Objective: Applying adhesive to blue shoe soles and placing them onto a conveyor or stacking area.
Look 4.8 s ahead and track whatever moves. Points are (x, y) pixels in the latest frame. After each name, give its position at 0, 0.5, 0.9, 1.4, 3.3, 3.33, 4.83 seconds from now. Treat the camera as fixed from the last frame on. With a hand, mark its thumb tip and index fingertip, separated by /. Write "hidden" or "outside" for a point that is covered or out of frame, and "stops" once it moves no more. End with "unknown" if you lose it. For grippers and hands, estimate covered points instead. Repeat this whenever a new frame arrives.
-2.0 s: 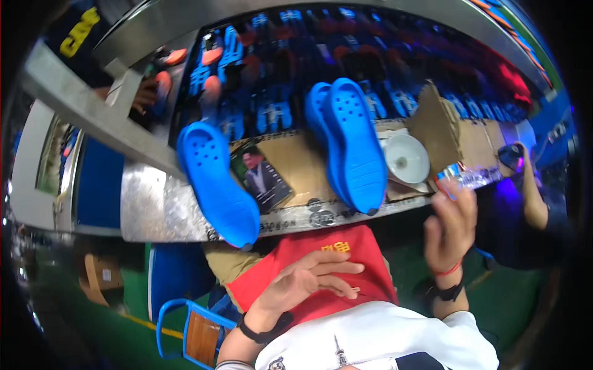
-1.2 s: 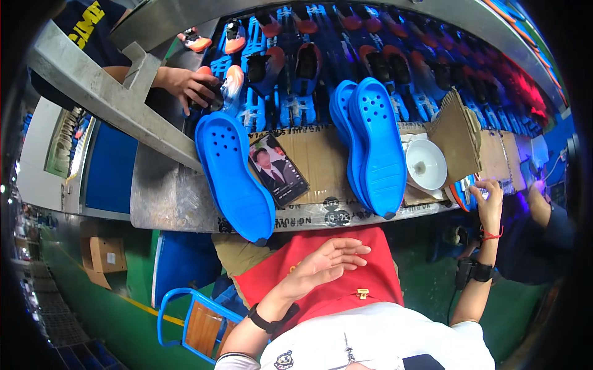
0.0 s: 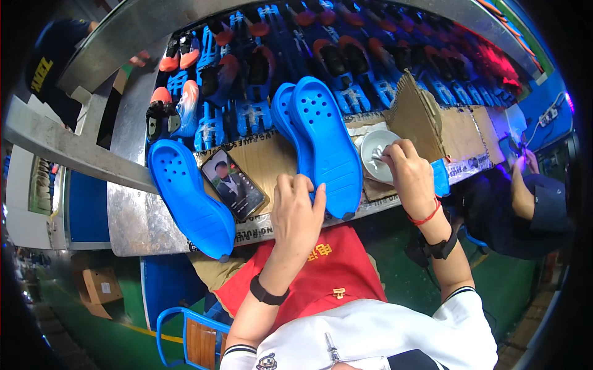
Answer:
white cloth adhesive swab on a clip: (380, 153) (375, 155) (382, 154) (384, 159) (361, 197) (361, 197) (419, 185)
blue shoe sole: (330, 148) (335, 143) (322, 128) (277, 123) (313, 115) (313, 113) hidden
left hand: (323, 186)/(308, 188) (325, 176)/(310, 161) (323, 192)/(295, 149) (305, 195)/(284, 153) (328, 201)/(300, 167) (328, 201)/(300, 167) (327, 133)/(298, 56)
right hand: (386, 158)/(390, 155) (380, 158)/(385, 156) (386, 157)/(390, 155) (393, 165)/(396, 162) (375, 207)/(381, 199) (374, 207)/(381, 199) (429, 197)/(437, 193)

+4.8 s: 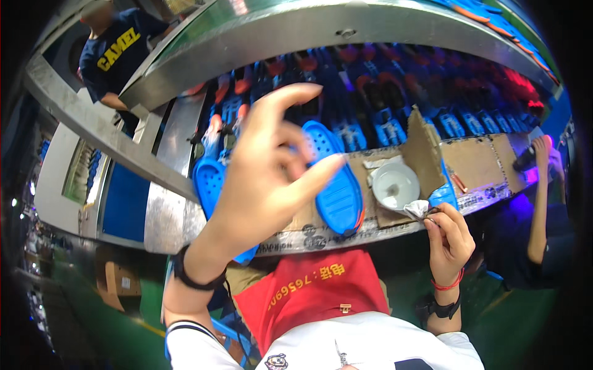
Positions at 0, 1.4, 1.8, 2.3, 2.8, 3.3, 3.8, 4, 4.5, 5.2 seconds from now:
white cloth adhesive swab on a clip: (419, 210) (359, 230) (345, 233) (346, 232) (359, 227) (457, 201) (405, 201) (396, 190) (389, 189) (386, 203)
blue shoe sole: (209, 183) (293, 165) (292, 167) (294, 165) (310, 161) (368, 97) hidden hidden hidden hidden
blue shoe sole: (335, 185) (335, 185) (335, 185) (335, 185) (335, 185) (335, 185) (335, 185) (335, 185) (321, 174) (289, 156)
left hand: (323, 162)/(304, 106) (316, 230)/(307, 223) (316, 236)/(308, 226) (317, 237)/(310, 229) (323, 235)/(311, 217) (372, 195)/(339, 154) (391, 165)/(376, 112) (325, 209)/(306, 186) (322, 214)/(321, 196) (325, 221)/(310, 198)
right hand: (428, 222)/(434, 217) (372, 240)/(375, 235) (357, 242)/(360, 236) (359, 242)/(362, 233) (371, 236)/(374, 230) (460, 215)/(467, 213) (413, 216)/(418, 210) (401, 197)/(403, 193) (394, 192)/(397, 190) (401, 212)/(402, 206)

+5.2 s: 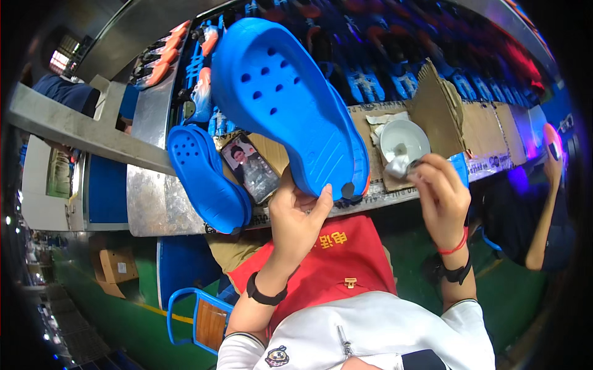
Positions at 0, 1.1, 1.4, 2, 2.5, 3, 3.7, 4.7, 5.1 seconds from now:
white cloth adhesive swab on a clip: (400, 167) (369, 198) (374, 195) (380, 193) (422, 180) (442, 182) (390, 185) (353, 206) (348, 207)
blue shoe sole: (289, 111) (302, 113) (306, 115) (307, 114) (358, 62) hidden hidden hidden hidden
blue shoe sole: (206, 180) (206, 180) (206, 180) (206, 180) (206, 180) (206, 180) (206, 180) (284, 119) (288, 120)
left hand: (329, 189)/(310, 161) (340, 207)/(317, 172) (340, 207)/(316, 168) (341, 204)/(317, 164) (369, 179)/(330, 132) unknown
right hand: (417, 178)/(419, 173) (381, 210)/(388, 202) (385, 208)/(393, 199) (391, 205)/(400, 198) (431, 193)/(442, 187) (450, 196)/(459, 194) (404, 196)/(408, 190) (366, 221)/(371, 212) (363, 219)/(367, 212)

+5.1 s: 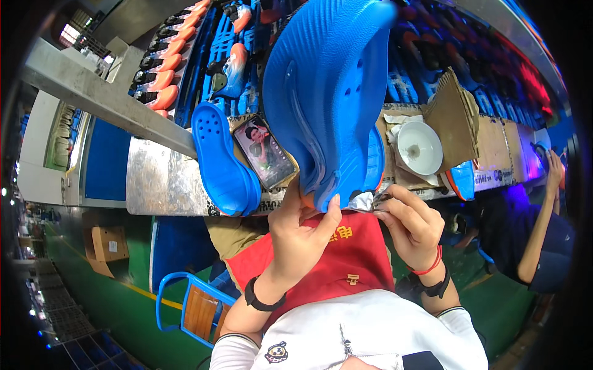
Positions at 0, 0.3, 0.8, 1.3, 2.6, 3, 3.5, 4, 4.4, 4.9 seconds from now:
white cloth adhesive swab on a clip: (365, 200) (368, 195) (377, 193) (399, 188) (421, 164) (420, 149) (412, 150) (420, 149) (395, 186) (376, 196)
blue shoe sole: (324, 102) (335, 101) (338, 102) (329, 99) hidden hidden hidden hidden hidden hidden
blue shoe sole: (375, 157) (375, 157) (375, 157) (375, 157) (375, 157) (358, 126) (325, 122) (328, 111) (326, 101) (343, 100)
left hand: (335, 199)/(319, 173) (337, 200)/(323, 171) (338, 201)/(321, 169) (337, 196)/(316, 166) (356, 183)/(337, 155) (341, 165)/(338, 151) (343, 186)/(330, 149) (347, 179)/(329, 142) (344, 184)/(321, 146) (346, 193)/(325, 152)
right hand: (378, 213)/(384, 206) (381, 207)/(388, 200) (389, 206)/(397, 198) (410, 201)/(418, 195) (431, 176)/(436, 170) (426, 156)/(430, 151) (417, 155)/(420, 152) (431, 157)/(435, 153) (409, 196)/(416, 190) (390, 207)/(396, 198)

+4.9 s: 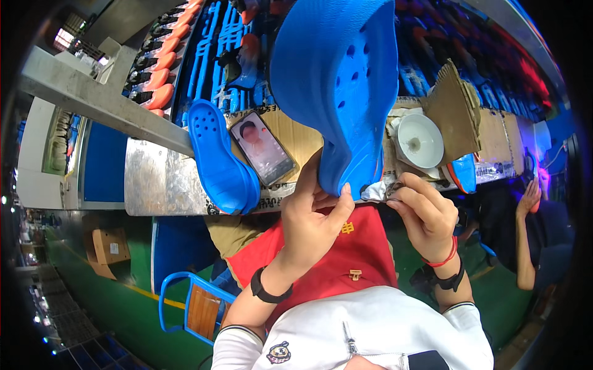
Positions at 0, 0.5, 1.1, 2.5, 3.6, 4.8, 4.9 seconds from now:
white cloth adhesive swab on a clip: (378, 191) (381, 187) (384, 184) (370, 191) (379, 188) (440, 182) (430, 182)
blue shoe sole: (343, 92) (370, 88) (377, 88) (361, 91) (363, 91) hidden hidden
right hand: (392, 202)/(399, 193) (395, 197)/(401, 190) (400, 193)/(406, 185) (385, 201)/(391, 194) (392, 199)/(398, 192) (447, 195)/(455, 192) (438, 193)/(446, 189)

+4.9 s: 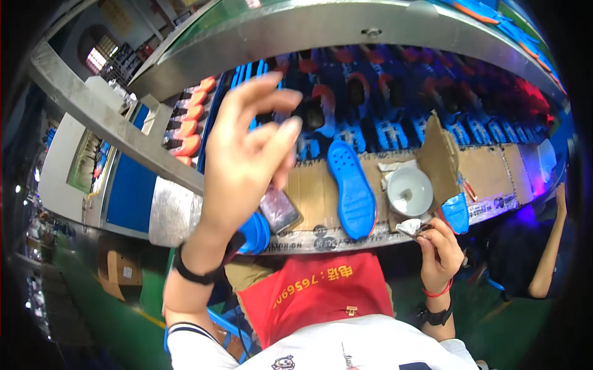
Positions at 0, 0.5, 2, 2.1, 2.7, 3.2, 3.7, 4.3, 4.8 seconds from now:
white cloth adhesive swab on a clip: (411, 227) (385, 228) (354, 244) (354, 244) (360, 238) (414, 214) (416, 216) (403, 202) (403, 195)
blue shoe sole: (255, 234) (255, 234) (319, 175) (319, 175) (324, 171) (318, 120) outside hidden hidden
left hand: (286, 132)/(272, 85) (232, 232)/(221, 227) (329, 240)/(317, 222) (329, 240)/(318, 221) (332, 240)/(322, 222) (339, 198)/(300, 157) (369, 6)/outside (335, 233)/(320, 215) (348, 226)/(327, 207)
right hand: (420, 236)/(426, 232) (394, 238)/(399, 232) (367, 251)/(370, 244) (366, 251)/(370, 244) (372, 247)/(375, 240) (424, 224)/(431, 220) (429, 227)/(430, 225) (411, 212)/(414, 207) (407, 201)/(411, 198)

